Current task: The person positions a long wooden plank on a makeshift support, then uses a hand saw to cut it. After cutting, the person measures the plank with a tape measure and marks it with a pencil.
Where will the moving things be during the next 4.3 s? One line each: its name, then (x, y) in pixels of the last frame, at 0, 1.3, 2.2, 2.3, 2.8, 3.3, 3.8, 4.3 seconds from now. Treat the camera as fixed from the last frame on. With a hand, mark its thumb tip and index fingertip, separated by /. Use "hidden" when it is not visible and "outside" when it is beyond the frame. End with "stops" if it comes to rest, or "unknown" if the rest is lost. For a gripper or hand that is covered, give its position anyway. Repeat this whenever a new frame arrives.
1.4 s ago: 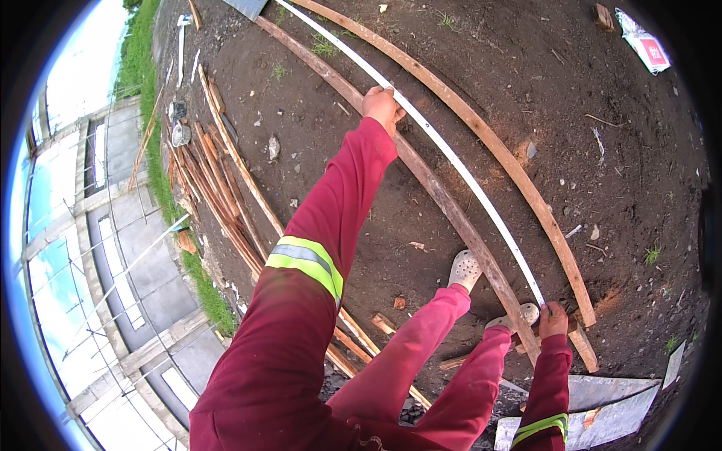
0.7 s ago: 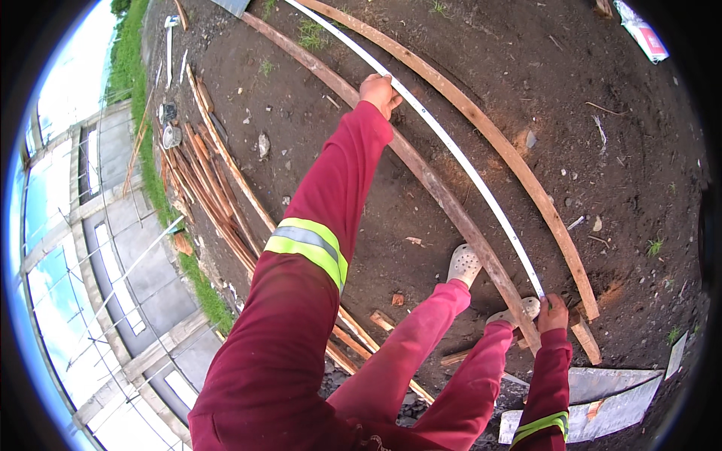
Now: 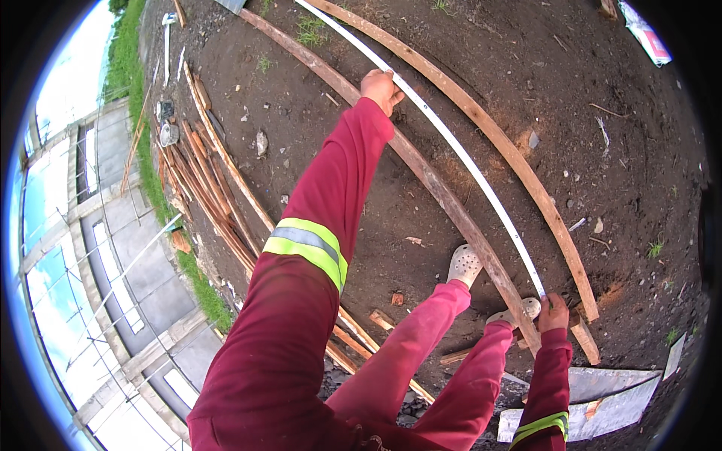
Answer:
tape measure with white blade and green case: (451, 141) (461, 139) (501, 152) (503, 153) (503, 152) (496, 141) (494, 144) (545, 216)
left hand: (390, 71)/(393, 71) (415, 90)/(420, 92) (490, 159)/(484, 165) (497, 160)/(490, 164) (511, 156)/(503, 162) (512, 155)/(502, 163) (508, 153)/(494, 158) (492, 136)/(475, 142)
right hand: (545, 297)/(546, 297) (551, 281)/(552, 281) (564, 245)/(564, 244) (563, 243)/(563, 241) (562, 239)/(563, 237) (562, 239)/(562, 235) (577, 274)/(578, 272) (598, 333)/(599, 332)

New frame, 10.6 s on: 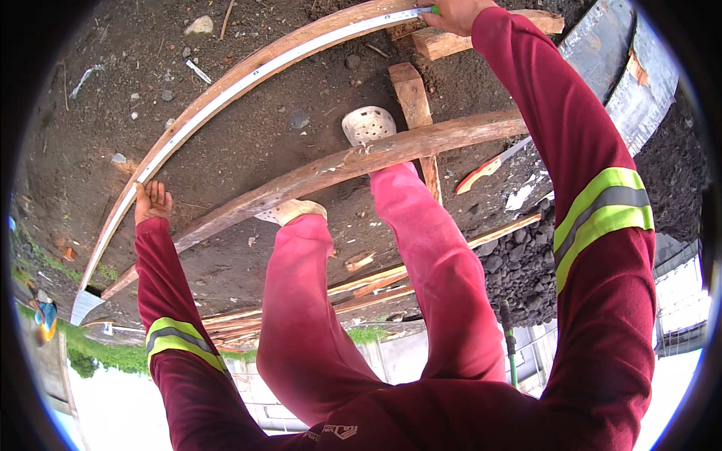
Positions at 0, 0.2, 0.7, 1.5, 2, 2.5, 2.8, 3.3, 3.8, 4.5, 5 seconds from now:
tape measure with white blade and green case: (214, 105) (216, 104) (215, 104) (215, 105) (214, 105) (207, 116) (189, 160) (193, 268) (187, 350) (187, 386) (195, 335)
left hand: (136, 183)/(151, 180) (136, 183)/(151, 181) (135, 182)/(151, 181) (136, 182)/(151, 180) (136, 182)/(151, 179) (140, 181)/(150, 179) (154, 185)/(157, 185) (167, 284)/(171, 283) (153, 353)/(149, 346) (155, 382)/(150, 374) (158, 336)/(155, 326)
right hand: (431, 14)/(421, 4) (431, 16)/(427, 7) (430, 15)/(428, 7) (431, 14)/(430, 7) (431, 15)/(434, 8) (433, 16)/(431, 6) (491, 52)/(491, 45) (597, 169)/(599, 160) (628, 250)/(633, 238) (593, 294)/(599, 282) (567, 280)/(573, 275)

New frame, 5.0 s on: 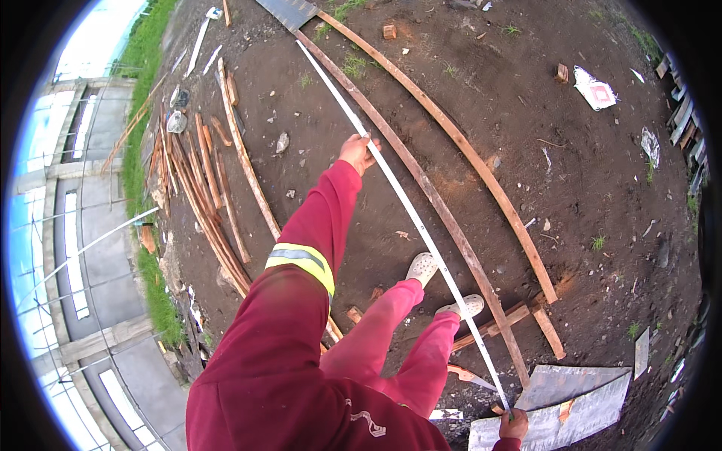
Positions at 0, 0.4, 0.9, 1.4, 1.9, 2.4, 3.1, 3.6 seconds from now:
tape measure with white blade and green case: (403, 197) (400, 202) (403, 198) (404, 196) (404, 194) (403, 191) (410, 187) (427, 210)
right hand: (506, 414)/(509, 414) (508, 416)/(511, 417) (509, 416)/(512, 416) (506, 413)/(509, 412) (505, 412)/(509, 412) (507, 407)/(510, 407) (511, 408)/(514, 407) (517, 392)/(520, 391)

